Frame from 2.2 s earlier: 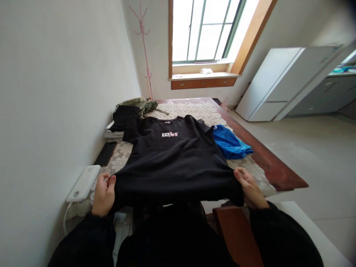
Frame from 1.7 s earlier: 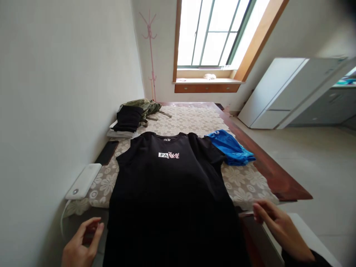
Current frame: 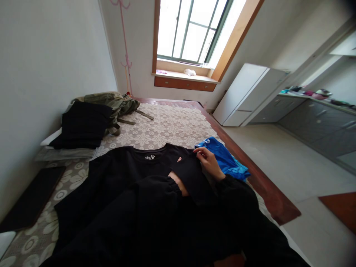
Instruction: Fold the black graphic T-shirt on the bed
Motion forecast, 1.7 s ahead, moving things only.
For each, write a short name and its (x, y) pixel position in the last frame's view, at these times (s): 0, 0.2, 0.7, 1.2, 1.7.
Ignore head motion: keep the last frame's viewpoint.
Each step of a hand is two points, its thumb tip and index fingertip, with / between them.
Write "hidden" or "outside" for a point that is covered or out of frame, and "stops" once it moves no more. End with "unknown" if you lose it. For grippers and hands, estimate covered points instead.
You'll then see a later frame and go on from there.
right hand: (196, 154)/(195, 153) (200, 158)/(199, 155) (204, 194)/(195, 183) (209, 195)/(198, 182) (212, 187)/(202, 184)

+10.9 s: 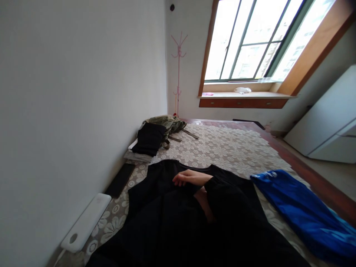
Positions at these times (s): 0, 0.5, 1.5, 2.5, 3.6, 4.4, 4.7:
black graphic T-shirt: (186, 219) (186, 231) (186, 229) (187, 234) (187, 239) (185, 236) (184, 236)
left hand: (218, 207)/(214, 194) (144, 185)/(140, 172) (135, 178)/(132, 173) (135, 180)/(128, 172) (137, 224)/(142, 217) (131, 206)/(139, 201) (157, 170)/(160, 166)
right hand: (178, 172)/(174, 178) (175, 172)/(174, 173) (172, 186)/(168, 174) (171, 190)/(167, 172) (177, 181)/(168, 184) (174, 178)/(168, 176) (175, 177)/(169, 177)

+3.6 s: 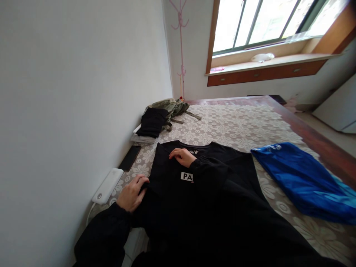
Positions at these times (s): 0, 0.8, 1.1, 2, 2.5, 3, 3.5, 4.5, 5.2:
left hand: (143, 188)/(148, 184) (138, 175)/(144, 172) (159, 149)/(162, 146) (157, 148)/(158, 147) (168, 163)/(169, 152) (169, 162)/(168, 150) (167, 163)/(167, 152) (167, 164)/(168, 152) (143, 198)/(148, 182)
right hand: (177, 157)/(169, 160) (175, 156)/(170, 154) (176, 155)/(170, 155) (176, 154)/(171, 152) (171, 159)/(169, 149) (215, 164)/(206, 157) (222, 176)/(218, 161) (226, 168)/(224, 155) (266, 234)/(261, 206)

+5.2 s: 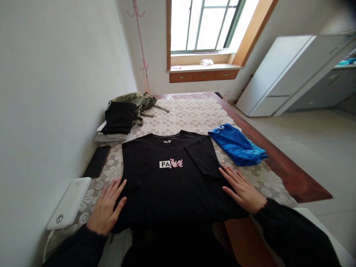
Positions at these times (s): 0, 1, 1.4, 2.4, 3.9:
black graphic T-shirt: (174, 185) (174, 174) (174, 169) (172, 170) (172, 164)

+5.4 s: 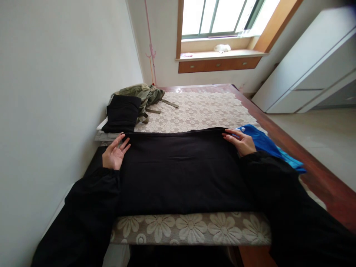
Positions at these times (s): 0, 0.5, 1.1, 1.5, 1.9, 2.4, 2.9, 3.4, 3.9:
left hand: (118, 141)/(124, 136) (124, 176)/(119, 171) (116, 216)/(111, 209) (113, 215)/(114, 206) (117, 216)/(109, 214) (114, 217)/(108, 224) (116, 214)/(111, 223) (112, 212)/(103, 226) (108, 211)/(97, 215)
right hand: (225, 136)/(226, 131) (246, 165)/(246, 163) (258, 210)/(258, 203) (261, 209)/(261, 202) (273, 205)/(274, 204) (264, 208)/(270, 213) (265, 207)/(271, 211) (264, 205)/(275, 211) (265, 202)/(270, 191)

